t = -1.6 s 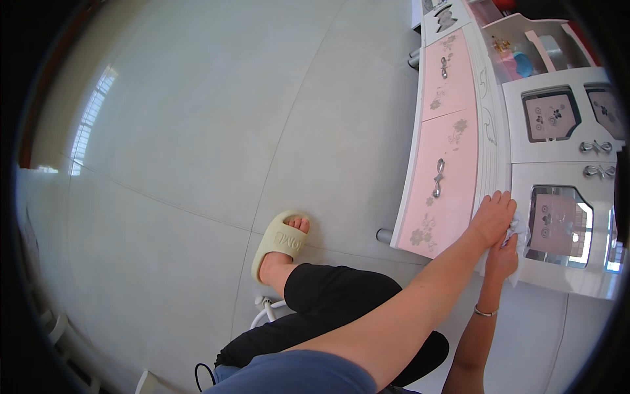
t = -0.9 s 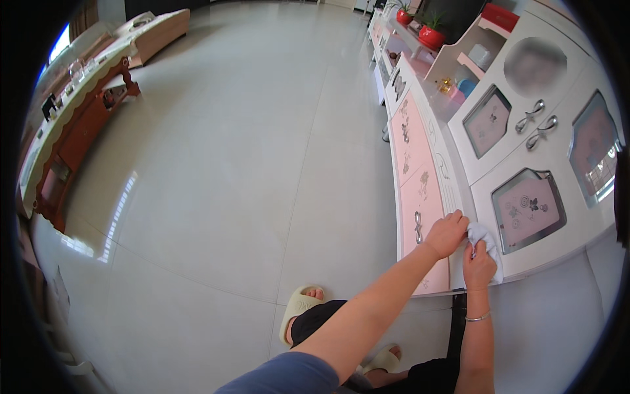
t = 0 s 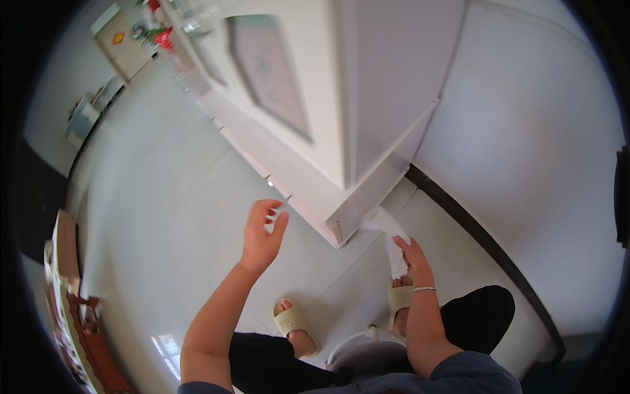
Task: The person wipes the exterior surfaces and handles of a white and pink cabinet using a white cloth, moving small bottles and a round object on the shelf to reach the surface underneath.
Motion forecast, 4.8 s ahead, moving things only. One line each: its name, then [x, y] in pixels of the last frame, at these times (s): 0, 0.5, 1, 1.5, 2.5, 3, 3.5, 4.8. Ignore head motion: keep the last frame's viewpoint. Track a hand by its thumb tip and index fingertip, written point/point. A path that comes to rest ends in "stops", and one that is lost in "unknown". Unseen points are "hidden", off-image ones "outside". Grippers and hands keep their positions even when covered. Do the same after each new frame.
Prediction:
white cloth: [390, 234] [350, 238] [367, 240] [387, 243] [335, 272] [323, 268] [329, 275] [340, 263]
left hand: [285, 216]/[282, 205] [271, 232]/[255, 206] [271, 238]/[250, 213] [279, 223]/[267, 196] [285, 273]/[287, 259] [279, 267]/[281, 248] [286, 275]/[290, 266] [264, 246]/[269, 247]
right hand: [394, 239]/[401, 235] [363, 217]/[366, 214] [349, 218]/[347, 211] [410, 253]/[402, 246] [367, 280]/[355, 272] [360, 277]/[349, 266] [364, 282]/[353, 268] [372, 276]/[364, 264]

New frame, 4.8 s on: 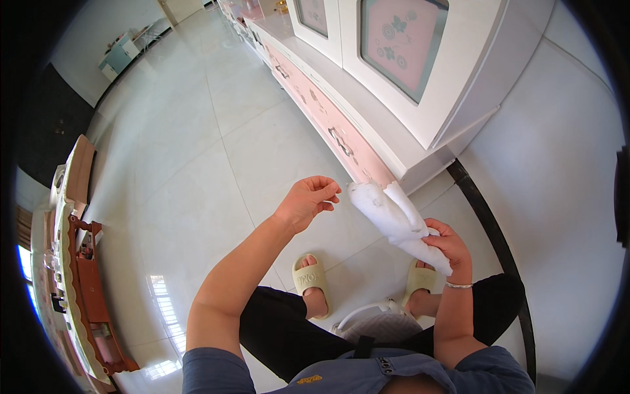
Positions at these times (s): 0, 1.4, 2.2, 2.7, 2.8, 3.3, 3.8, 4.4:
white cloth: [395, 221] [391, 237] [395, 231] [386, 248] [385, 246] [378, 236] [381, 240] [380, 232]
left hand: [335, 184]/[338, 187] [361, 221]/[363, 214] [372, 228]/[376, 222] [373, 236]/[379, 232] [365, 223]/[370, 219] [352, 202]/[352, 201] [352, 218]/[352, 216] [341, 198]/[339, 196]
right hand: [422, 239]/[415, 227] [410, 251]/[402, 242] [406, 243]/[396, 230] [395, 252]/[386, 240] [394, 251]/[385, 240] [394, 251]/[384, 239] [399, 256]/[389, 242] [403, 256]/[391, 244]

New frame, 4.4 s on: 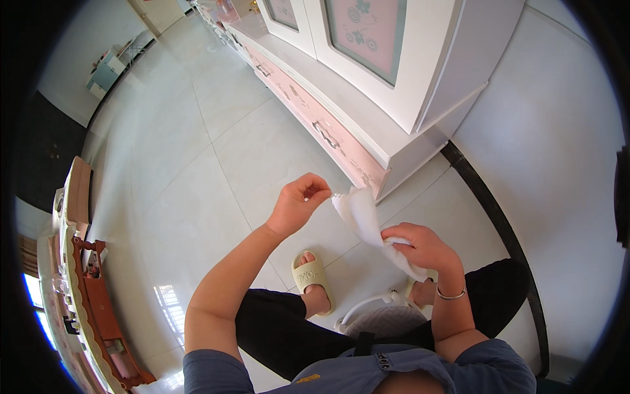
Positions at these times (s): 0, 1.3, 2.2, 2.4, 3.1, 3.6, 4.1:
white cloth: [370, 225] [375, 226] [379, 227] [381, 225] [382, 227] [383, 205] [375, 212]
left hand: [326, 193]/[325, 191] [326, 200]/[324, 202] [321, 197]/[322, 196] [319, 193]/[325, 195] [313, 186]/[320, 194] [319, 187]/[321, 191] [324, 199]/[326, 199]
right hand: [397, 247]/[384, 236] [410, 240]/[394, 234] [412, 237]/[400, 230] [415, 237]/[402, 228] [413, 238]/[403, 229] [423, 221]/[410, 207] [418, 222]/[409, 206]

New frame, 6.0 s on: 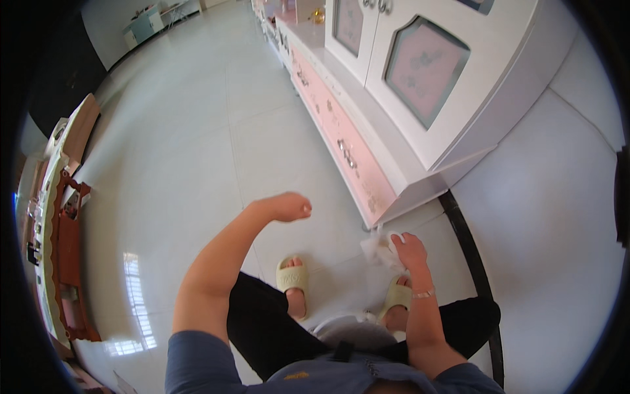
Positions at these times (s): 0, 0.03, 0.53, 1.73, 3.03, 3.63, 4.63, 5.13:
white cloth: [382, 250] [391, 254] [399, 243] [416, 177] [499, 125] [511, 78] [517, 46] [488, 101]
left hand: [308, 216]/[308, 211] [309, 217]/[308, 212] [350, 234]/[353, 208] [402, 190]/[421, 181] [452, 137]/[472, 133] [469, 97]/[473, 89] [460, 114]/[463, 89] [442, 145]/[435, 138]
right hand: [395, 235]/[402, 234] [398, 232]/[401, 233] [430, 217]/[410, 217] [421, 178]/[427, 171] [490, 122]/[515, 113] [516, 75]/[531, 61] [495, 58]/[512, 33] [471, 112]/[489, 91]

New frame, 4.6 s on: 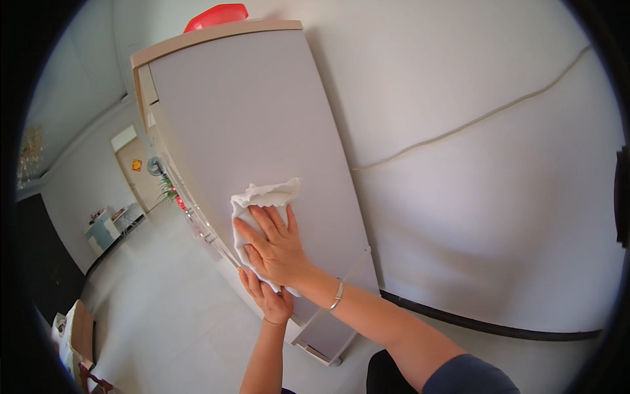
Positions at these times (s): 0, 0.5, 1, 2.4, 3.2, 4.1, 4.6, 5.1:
white cloth: [258, 215] [295, 254] [291, 288] [272, 311] [275, 311] [322, 334] [332, 329] [332, 354]
left hand: [281, 282]/[265, 269] [297, 301]/[289, 300] [306, 330]/[297, 325] [284, 327]/[282, 323] [285, 332]/[289, 331] [306, 341]/[306, 333] [332, 365]/[325, 355] [325, 364]/[321, 350]
right hand: [251, 244]/[240, 221] [292, 270]/[284, 252] [289, 299]/[279, 285] [280, 327]/[268, 314] [278, 325]/[274, 315] [327, 329]/[335, 326] [352, 315]/[338, 308] [341, 329]/[339, 326]

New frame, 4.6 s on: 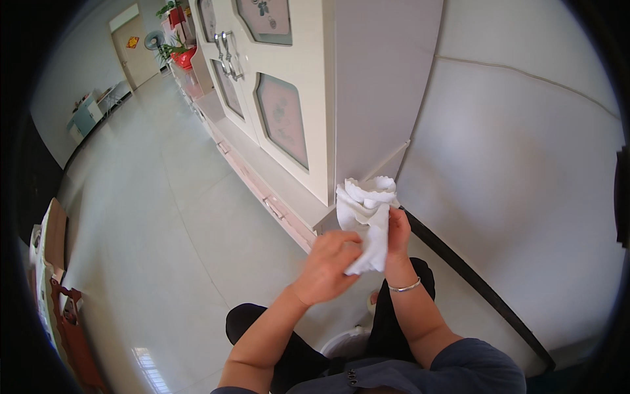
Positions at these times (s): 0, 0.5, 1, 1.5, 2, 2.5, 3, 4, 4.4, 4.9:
white cloth: [366, 219] [355, 252] [352, 246] [325, 225] [307, 207] [302, 211] [306, 207] [308, 208] [305, 201] [289, 172]
left hand: [358, 267]/[359, 251] [352, 264]/[350, 244] [325, 259]/[335, 243] [286, 216]/[290, 211] [290, 214]/[281, 212] [274, 268]/[272, 260] [272, 259]/[273, 255] [239, 262]/[240, 262] [227, 253]/[229, 252] [166, 288]/[169, 289]
right hand: [389, 207]/[372, 196] [366, 223]/[362, 219] [403, 207]/[406, 212] [373, 216]/[376, 220] [300, 212]/[288, 195] [308, 194]/[288, 180] [312, 199]/[288, 181] [315, 196]/[291, 186] [309, 186]/[288, 171] [288, 156]/[269, 145]

